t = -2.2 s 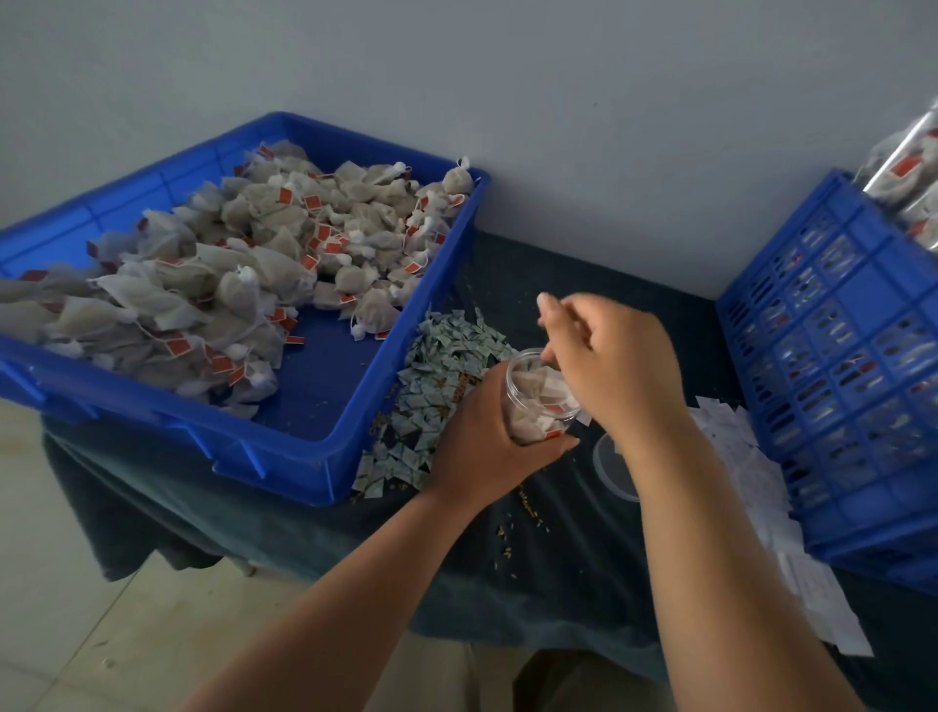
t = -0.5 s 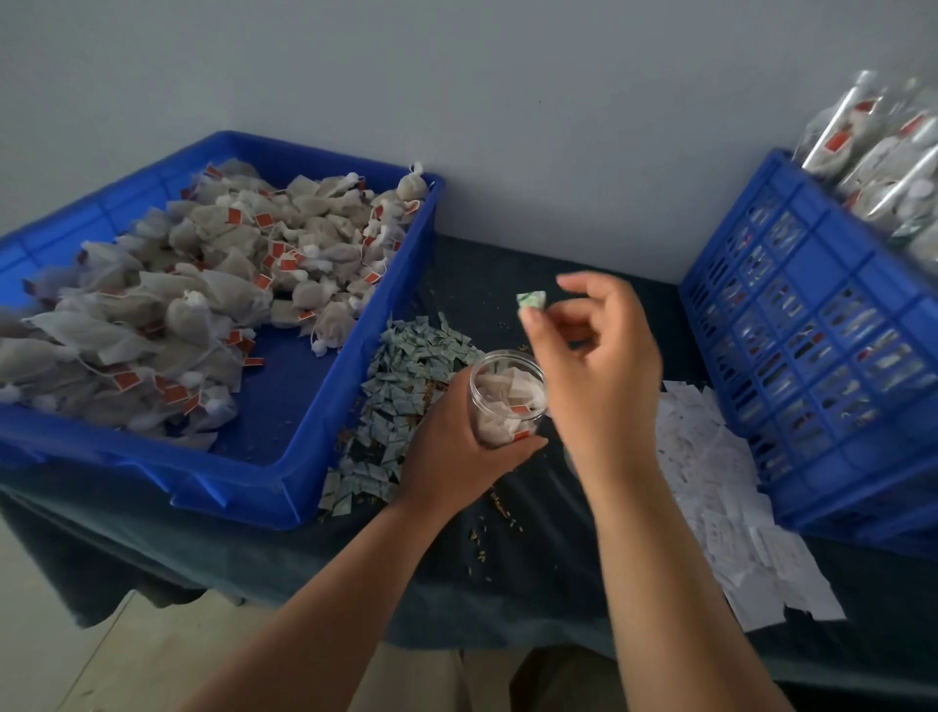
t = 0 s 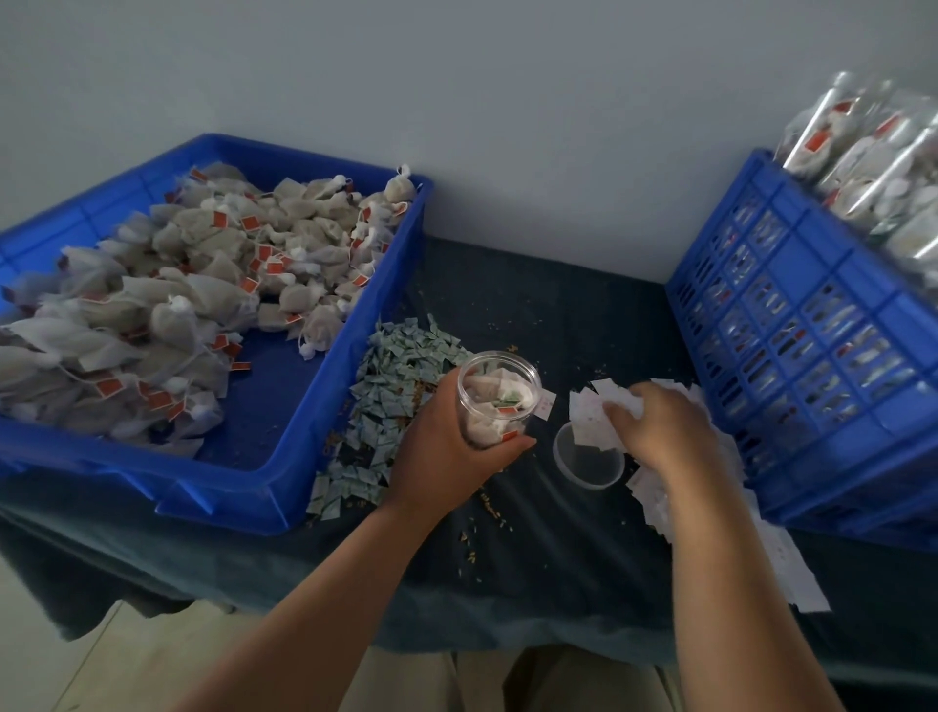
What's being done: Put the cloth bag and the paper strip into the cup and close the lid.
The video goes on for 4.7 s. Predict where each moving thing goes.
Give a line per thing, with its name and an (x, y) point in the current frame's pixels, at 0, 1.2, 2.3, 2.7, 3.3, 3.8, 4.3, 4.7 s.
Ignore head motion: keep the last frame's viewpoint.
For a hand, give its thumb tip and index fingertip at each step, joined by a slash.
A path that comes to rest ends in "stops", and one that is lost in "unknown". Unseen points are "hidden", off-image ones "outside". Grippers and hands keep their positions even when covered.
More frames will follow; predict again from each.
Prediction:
white paper strip: hidden (640, 396) (501, 395) stops
clear round plastic lid: (589, 455) (589, 455) (589, 455) (581, 441) (590, 478) (518, 372) (494, 379) (496, 386)
right hand: (610, 395)/(635, 384) (627, 396)/(642, 386) (560, 344)/(572, 347) (587, 458)/(577, 444) (546, 519)/(601, 433) (513, 420)/(490, 308) (466, 423)/(487, 354) (508, 436)/(455, 350)

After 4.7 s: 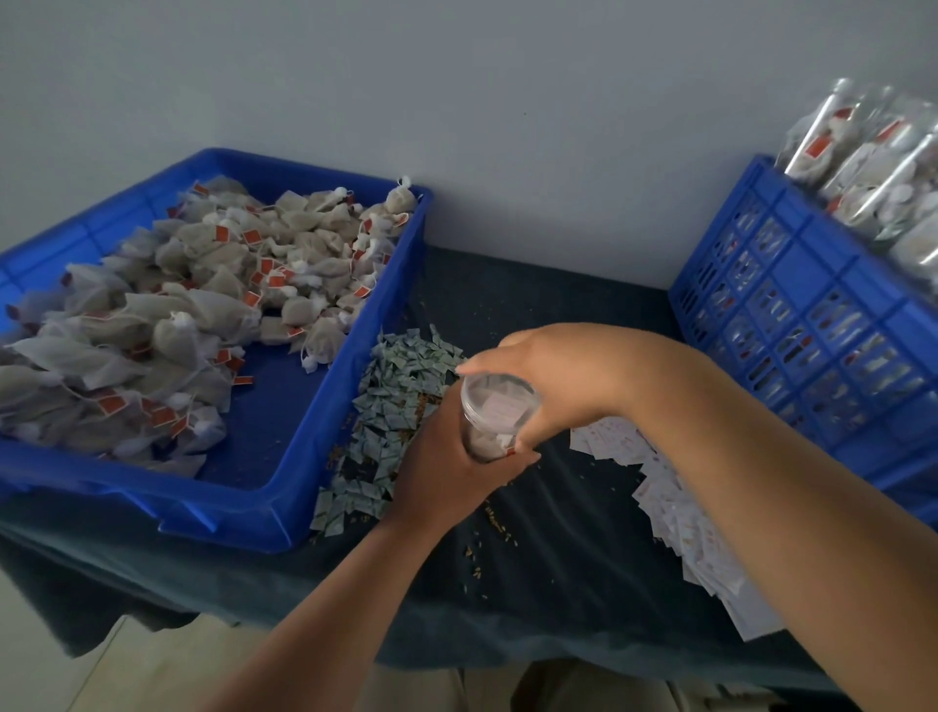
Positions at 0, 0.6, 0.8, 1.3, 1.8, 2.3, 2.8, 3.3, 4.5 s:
left hand: (537, 453)/(491, 379) (535, 460)/(494, 385) (537, 460)/(494, 381) (535, 459)/(497, 391) (537, 460)/(499, 395) (538, 461)/(494, 389) (539, 461)/(497, 389) (530, 453)/(499, 398) (535, 460)/(499, 405)
right hand: (513, 451)/(457, 363) (518, 460)/(468, 360) (491, 453)/(494, 366) (479, 438)/(462, 369) (486, 442)/(460, 397) (493, 461)/(448, 389) (506, 448)/(470, 377) (479, 440)/(456, 400) (485, 446)/(458, 402)

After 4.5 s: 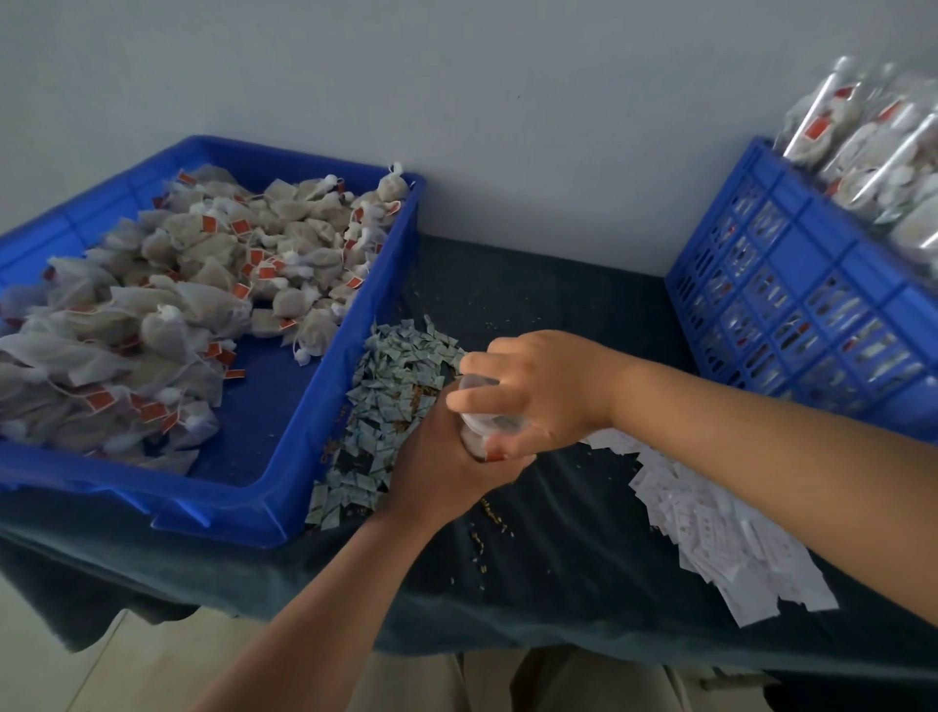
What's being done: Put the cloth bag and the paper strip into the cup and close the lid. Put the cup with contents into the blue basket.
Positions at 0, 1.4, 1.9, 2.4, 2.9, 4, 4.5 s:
clear plastic cup of cloth bags: (487, 426) (483, 428) (478, 413) (564, 399) (583, 452) (827, 422) outside
clear round plastic lid: (491, 402) (490, 403) (490, 393) (579, 368) (605, 380) (842, 341) outside
left hand: (531, 451)/(494, 396) (528, 457)/(496, 395) (523, 455)/(510, 407) (560, 450)/(535, 364) (430, 312)/(443, 311) (789, 367)/(776, 380) outside
right hand: (480, 437)/(452, 393) (478, 431)/(460, 386) (450, 406)/(469, 361) (552, 406)/(562, 401) (620, 404)/(541, 441) (808, 397)/(830, 353) outside

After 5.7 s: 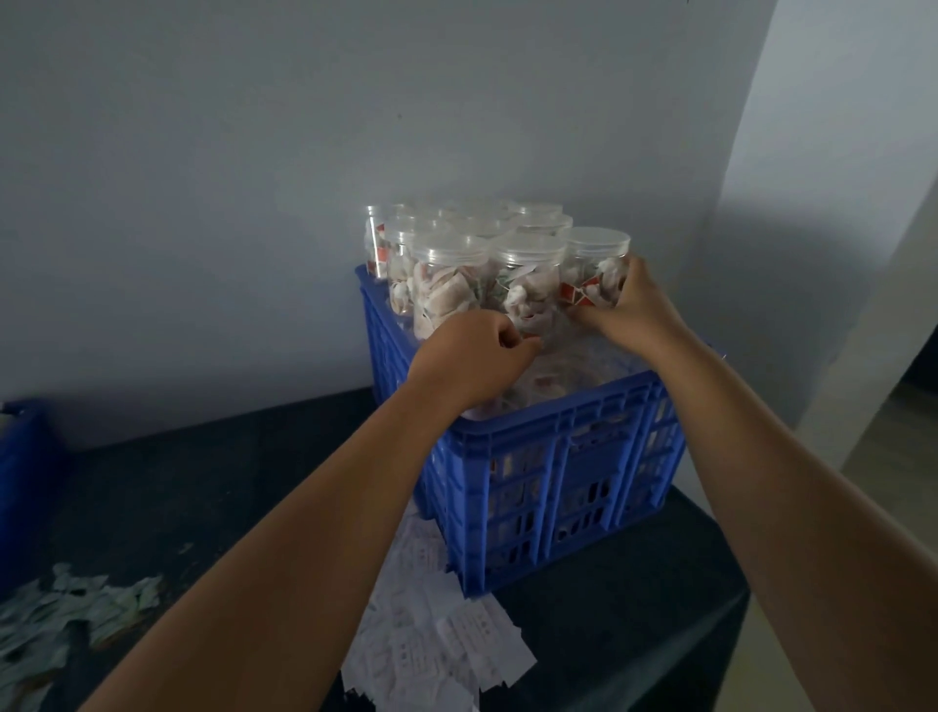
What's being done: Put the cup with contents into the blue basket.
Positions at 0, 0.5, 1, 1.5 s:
left hand: (538, 336)/(514, 360) (520, 320)/(510, 322) (506, 303)/(394, 263) (459, 309)/(379, 260)
right hand: (565, 303)/(608, 265) (552, 304)/(586, 271) (537, 303)/(624, 231) (598, 234)/(680, 203)

